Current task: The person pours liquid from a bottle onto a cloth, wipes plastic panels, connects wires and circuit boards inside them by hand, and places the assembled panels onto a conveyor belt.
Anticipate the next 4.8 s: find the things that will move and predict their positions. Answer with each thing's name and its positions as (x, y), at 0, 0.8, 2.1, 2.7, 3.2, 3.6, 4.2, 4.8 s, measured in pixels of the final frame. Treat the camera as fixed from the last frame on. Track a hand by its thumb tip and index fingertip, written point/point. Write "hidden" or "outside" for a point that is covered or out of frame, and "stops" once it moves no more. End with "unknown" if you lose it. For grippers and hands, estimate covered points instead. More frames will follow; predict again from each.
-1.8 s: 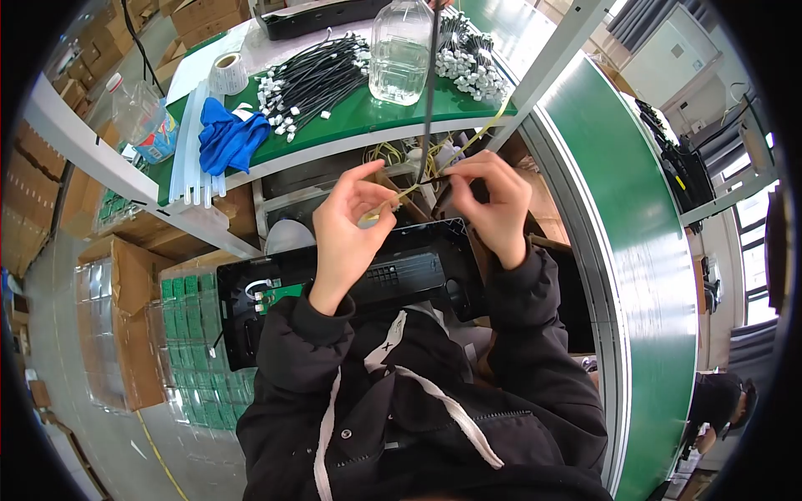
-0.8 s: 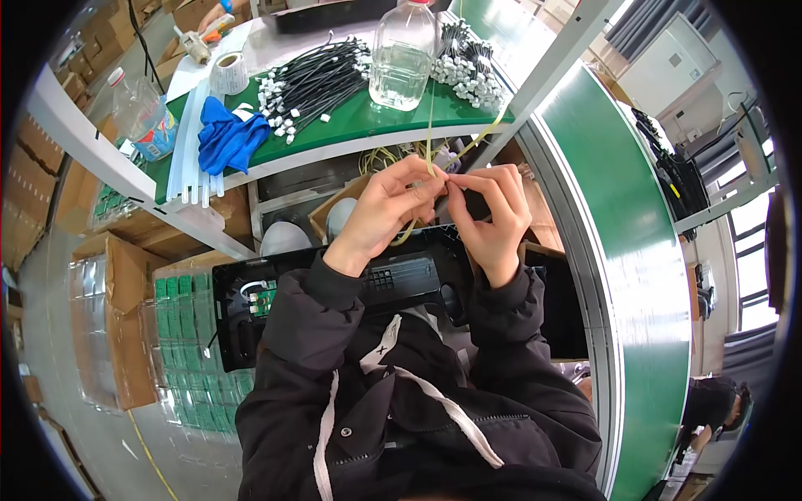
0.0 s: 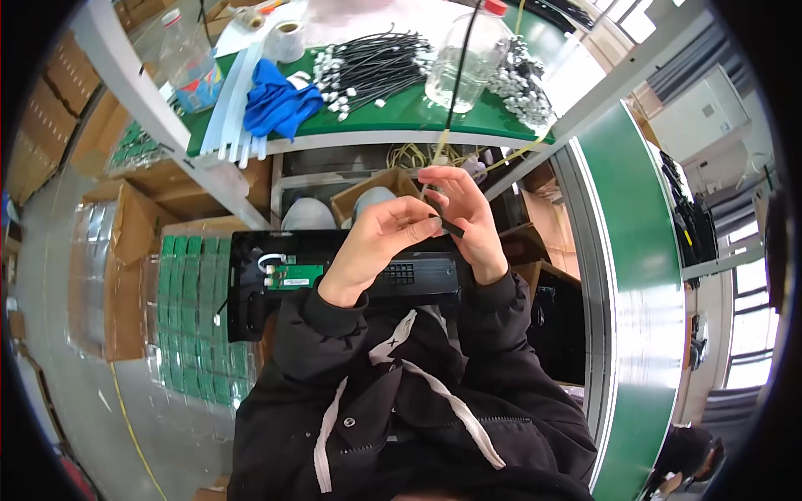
black plastic panel with circuit board: (370, 276) (311, 279) (305, 282) (292, 290) (292, 287) (303, 278) (398, 272) (630, 231)
short black tape piece: (450, 228) (295, 238) hidden hidden hidden hidden hidden hidden
left hand: (434, 224)/(437, 219) (262, 277)/(236, 258) (277, 280)/(256, 263) unknown
right hand: (452, 224)/(433, 171) (292, 250)/(288, 239) (267, 255)/(265, 254) (263, 255)/(261, 253) (265, 255)/(259, 249) (262, 249)/(252, 222) (454, 251)/(457, 231) (672, 238)/(670, 242)

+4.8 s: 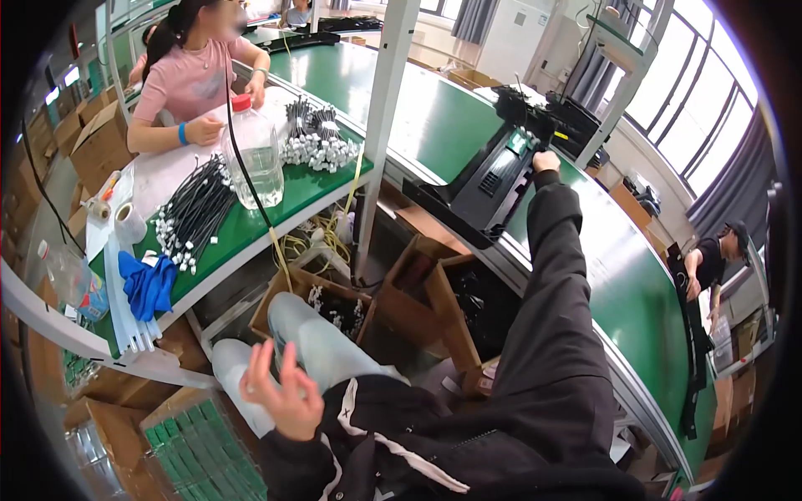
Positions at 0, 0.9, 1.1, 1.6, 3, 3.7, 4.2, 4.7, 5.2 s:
black plastic panel with circuit board: (491, 182) (453, 135) (397, 92) stops
long yellow tape backing strip: (281, 257) (281, 257) (281, 257) (292, 248) (322, 220) (324, 227) (272, 244) stops
short black tape piece: hidden hidden hidden hidden (344, 237) (323, 240) (329, 266) (238, 301) (183, 291)
left hand: (294, 376)/(289, 345) (236, 376)/(225, 359) (250, 338)/(248, 327) (287, 259)/(281, 248) (309, 229)/(324, 229) (320, 246)/(316, 243) (303, 274)/(314, 267) (235, 312)/(234, 308) (143, 267)/(103, 252)
right hand: (537, 153)/(540, 156) (488, 120)/(494, 123) (353, 177)/(345, 169) (282, 226)/(282, 230) (358, 244)/(353, 236) (325, 245)/(328, 242) (328, 266)/(310, 238) (309, 247)/(310, 228) (157, 291)/(155, 284)

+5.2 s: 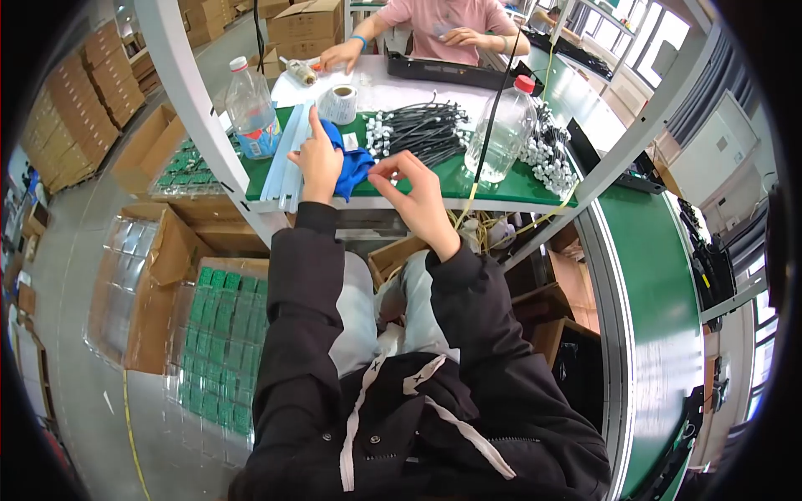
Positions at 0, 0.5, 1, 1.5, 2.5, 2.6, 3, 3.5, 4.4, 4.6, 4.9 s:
black plastic panel with circuit board: (677, 453) (677, 453) (677, 453) (677, 453) (677, 453) (677, 453) (677, 453) (676, 430) (606, 389) (463, 364) (399, 350)
blue cloth: (347, 163) (431, 179) (467, 249) (469, 273) (502, 329) (531, 332) (561, 377) (670, 469) (646, 344) (553, 285) (488, 295)
short black tape piece: (429, 202) (393, 141) (438, 196) (435, 215) (532, 296) (540, 303) (568, 329) (553, 305) (317, 319) (267, 314) (249, 292)
left hand: (343, 147)/(311, 108) (449, 238)/(391, 150) (491, 273)/(432, 209) (432, 246)/(432, 221) (555, 382)/(563, 330) (547, 377)/(554, 325) (559, 395)/(565, 332) (546, 357)/(549, 310) (395, 390)/(324, 306) (318, 335)/(274, 314) (301, 320)/(251, 297)
right hand: (375, 179)/(377, 172) (425, 220)/(440, 161) (485, 245)/(484, 233) (540, 254)/(522, 251) (558, 329)/(545, 311) (569, 337)/(549, 317) (586, 375)/(610, 353) (670, 463)/(668, 467) (629, 368)/(642, 353) (535, 318)/(537, 318) (479, 320)/(469, 309)

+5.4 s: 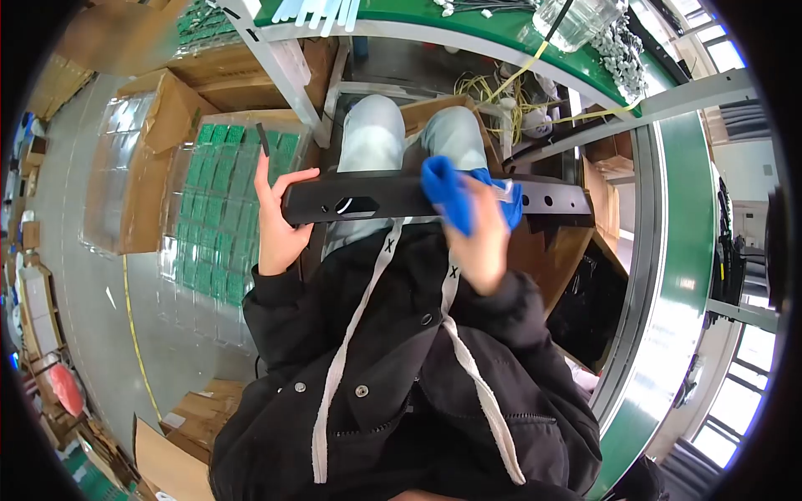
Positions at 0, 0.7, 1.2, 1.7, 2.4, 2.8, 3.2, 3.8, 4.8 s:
black plastic panel with circuit board: (426, 198) (420, 201) (453, 201) (437, 195) (410, 200) (418, 169) (423, 185) (415, 179) (424, 191)
blue cloth: (461, 195) (476, 205) (631, 222) outside outside stops
short black tape piece: (263, 139) (225, 162) (233, 159) (236, 154) (272, 165) hidden hidden hidden hidden
left hand: (323, 209)/(265, 148) (305, 214)/(234, 166) (311, 212)/(242, 165) (312, 204)/(243, 163) (313, 210)/(265, 165) (302, 160)/(275, 106) (321, 141)/(316, 105) (350, 198)/(340, 166) (359, 182)/(341, 158)
right hand: (444, 213)/(458, 182) (465, 222)/(456, 199) (653, 212)/(657, 204) outside (280, 158)/(274, 148) (361, 140)/(341, 109) (362, 153)/(352, 126) (341, 142)/(321, 116) (340, 146)/(341, 141)

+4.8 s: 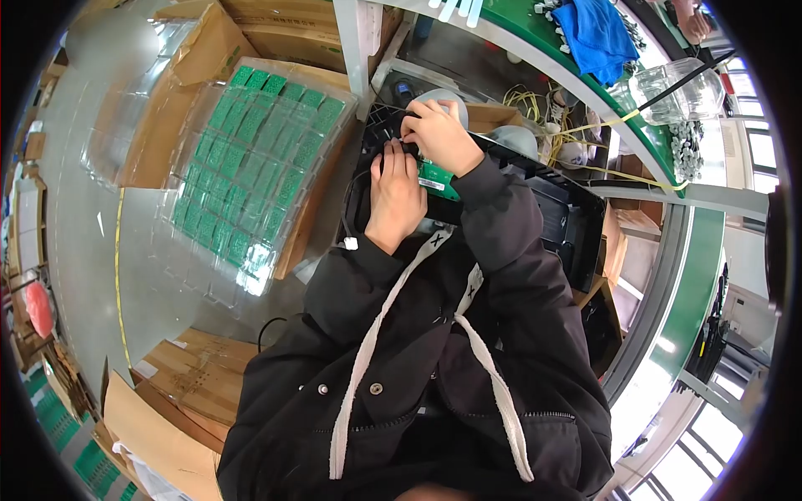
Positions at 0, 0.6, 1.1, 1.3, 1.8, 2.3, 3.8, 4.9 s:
black plastic panel with circuit board: (474, 207) (469, 205) (471, 208) (472, 212) (490, 205) (546, 241) (695, 298) (761, 314)
long yellow tape backing strip: (599, 124) (599, 124) (599, 124) (599, 124) (599, 124) (599, 124) (599, 124) (620, 178)
left hand: (420, 184)/(409, 154) (418, 177)/(406, 143) (420, 179)/(406, 147) (416, 177)/(408, 147) (411, 173)/(404, 141) (429, 182)/(428, 157) (602, 88)/(611, 79) (645, 203)/(655, 203)
right hand: (410, 139)/(412, 135) (409, 137)/(407, 133) (403, 135)/(404, 116) (403, 131)/(405, 106) (473, 147)/(480, 124) (553, 220)/(559, 211) (701, 318)/(693, 323) (664, 212)/(678, 213)

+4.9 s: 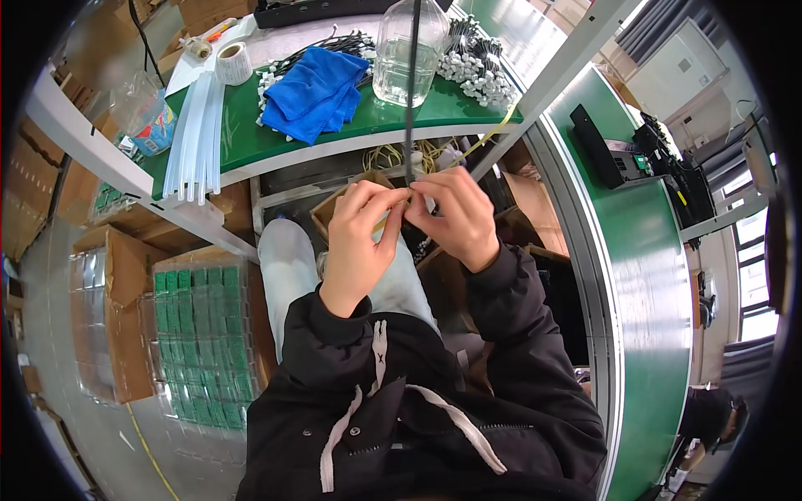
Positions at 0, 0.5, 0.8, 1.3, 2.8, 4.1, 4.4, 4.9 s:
blue cloth: (312, 94) (312, 94) (312, 94) (312, 94) (312, 94) (360, 189) (460, 238) (638, 467)
long yellow tape backing strip: (407, 185) (456, 143) (442, 137) (439, 145) (369, 104) stops
short black tape piece: hidden (480, 175) (476, 155) (457, 160) (249, 137) hidden (490, 196) (438, 198)
left hand: (394, 205)/(399, 197) (453, 135)/(470, 160) (438, 140)/(458, 148) (435, 151)/(457, 154) (256, 171)/(245, 151) (365, 169)/(329, 136) (485, 266)/(474, 197) (430, 261)/(421, 204)
right hand: (422, 190)/(423, 181) (492, 183)/(493, 176) (487, 179)/(494, 159) (455, 171)/(464, 162) (330, 115)/(334, 107) (400, 218)/(424, 191) (470, 271)/(511, 229) (648, 470)/(651, 465)

